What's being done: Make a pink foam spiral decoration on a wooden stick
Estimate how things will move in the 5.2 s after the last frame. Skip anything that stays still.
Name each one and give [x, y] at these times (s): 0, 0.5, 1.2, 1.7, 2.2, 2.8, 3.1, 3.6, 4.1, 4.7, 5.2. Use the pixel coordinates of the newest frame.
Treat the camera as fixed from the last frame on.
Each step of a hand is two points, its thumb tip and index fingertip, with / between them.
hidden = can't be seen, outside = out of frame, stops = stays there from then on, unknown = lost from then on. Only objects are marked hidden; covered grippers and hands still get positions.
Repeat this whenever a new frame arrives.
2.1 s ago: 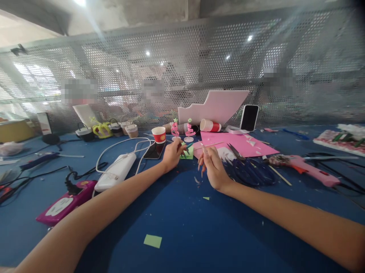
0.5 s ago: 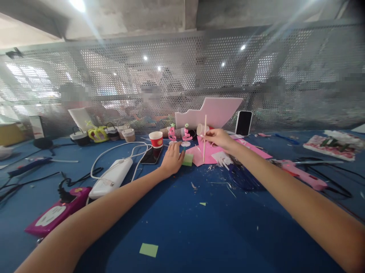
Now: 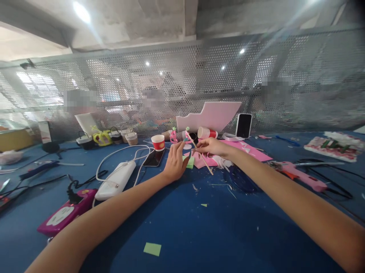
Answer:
thin wooden stick: [201, 155] [193, 153] [182, 145] [184, 147] [188, 143] [194, 143] [196, 145] [201, 147] [202, 149] [204, 149] [205, 148]
large scissors with blue wrapped handles: [240, 176] [240, 176] [238, 167] [241, 168] [255, 151] [252, 154] [252, 159] [246, 156] [244, 158] [246, 157] [248, 159]
left hand: [187, 157]/[186, 142] [194, 158]/[197, 156] [187, 153]/[187, 151] [188, 155]/[191, 153] [191, 156]/[190, 155] [192, 156]/[192, 153] [189, 155]/[190, 151] [190, 156]/[193, 151] [191, 158]/[196, 152] stops
right hand: [192, 151]/[196, 152] [187, 148]/[193, 153] [229, 172]/[236, 166] [237, 175]/[246, 168] [239, 152]/[249, 161] [234, 159]/[235, 162] [237, 159]/[233, 166] [235, 158]/[243, 154] [235, 159]/[243, 156] [238, 159]/[243, 158] [234, 159]/[238, 166]

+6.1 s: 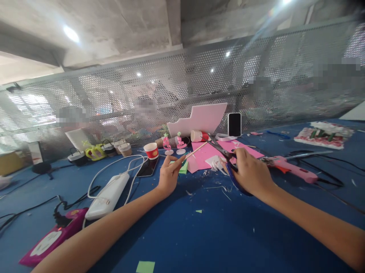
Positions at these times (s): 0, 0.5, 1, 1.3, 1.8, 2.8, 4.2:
large scissors with blue wrapped handles: [228, 160] [229, 160] [231, 163] [231, 163] [229, 162] [228, 167] [230, 167]
right hand: [227, 161]/[234, 159] [228, 160]/[234, 159] [224, 162]/[231, 166] [223, 160]/[231, 164] [227, 163]/[230, 160] [224, 168]/[228, 167] [223, 166]/[231, 166]

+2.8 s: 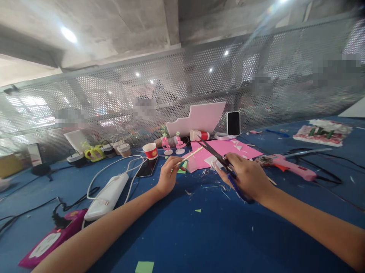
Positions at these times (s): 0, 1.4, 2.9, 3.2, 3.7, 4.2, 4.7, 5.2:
thin wooden stick: [190, 155] [192, 157] [193, 157] [192, 157] [193, 157] [197, 177] [161, 161] [183, 170]
large scissors with blue wrapped handles: [226, 167] [227, 166] [228, 168] [227, 168] [228, 167] [232, 170] [230, 173] [230, 175]
left hand: [180, 166]/[184, 162] [180, 165]/[185, 163] [181, 166]/[186, 162] [181, 166]/[186, 164] [181, 166]/[185, 164] [182, 164]/[184, 163] [178, 158]/[180, 158] [182, 170]/[183, 150]
right hand: [222, 167]/[226, 167] [221, 165]/[229, 165] [219, 166]/[227, 168] [218, 170]/[226, 169] [217, 167]/[227, 169] [222, 155]/[228, 174] [220, 160]/[227, 178] [219, 162]/[227, 179]

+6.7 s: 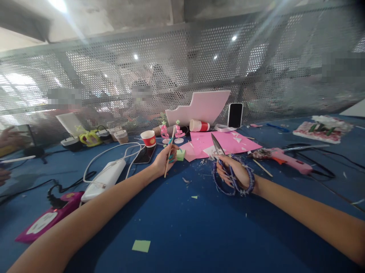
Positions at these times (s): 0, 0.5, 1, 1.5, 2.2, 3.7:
thin wooden stick: [170, 152] [170, 149] [170, 150] [171, 145] [198, 133] [198, 140]
left hand: [173, 143]/[177, 150] [174, 144]/[177, 144] [172, 143]/[178, 146] [163, 141]/[179, 143] [173, 133]/[179, 130] [179, 150]/[188, 151]

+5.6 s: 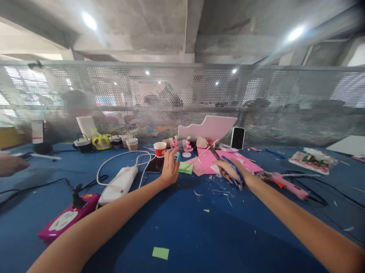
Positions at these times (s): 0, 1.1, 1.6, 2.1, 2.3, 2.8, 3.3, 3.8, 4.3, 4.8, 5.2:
large scissors with blue wrapped handles: [225, 165] [219, 171] [219, 170] [221, 170] [222, 170] [221, 174] stops
left hand: [178, 159]/[179, 150] [188, 166]/[194, 162] [185, 166]/[193, 162] [184, 164]/[192, 159] [190, 165]/[194, 159] [194, 160]/[198, 152] [192, 157]/[195, 156] [195, 151]/[196, 160] [196, 158]/[198, 161] [195, 156]/[197, 158] [194, 154]/[194, 164]
right hand: [211, 160]/[221, 171] [212, 164]/[215, 179] [209, 168]/[218, 179] [213, 167]/[220, 177] [210, 165]/[222, 178] [210, 164]/[220, 184] [209, 166]/[217, 182] [211, 166]/[215, 178] [207, 168]/[214, 179] stops

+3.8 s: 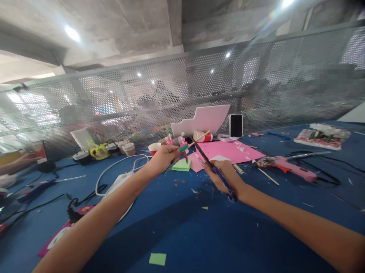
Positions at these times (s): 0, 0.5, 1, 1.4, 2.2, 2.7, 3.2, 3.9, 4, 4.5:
thin wooden stick: [189, 146] [194, 151] [192, 149] [191, 147] [195, 151] [192, 148] [191, 148] [189, 149] [189, 149] [195, 151]
left hand: [183, 150]/[186, 159] [185, 157]/[188, 160] [183, 155]/[187, 157] [183, 153]/[184, 163] [179, 159]/[187, 153] [183, 154]/[187, 154] [180, 156]/[184, 151] [184, 155]/[187, 160] [184, 156]/[187, 161] [181, 158]/[187, 153]

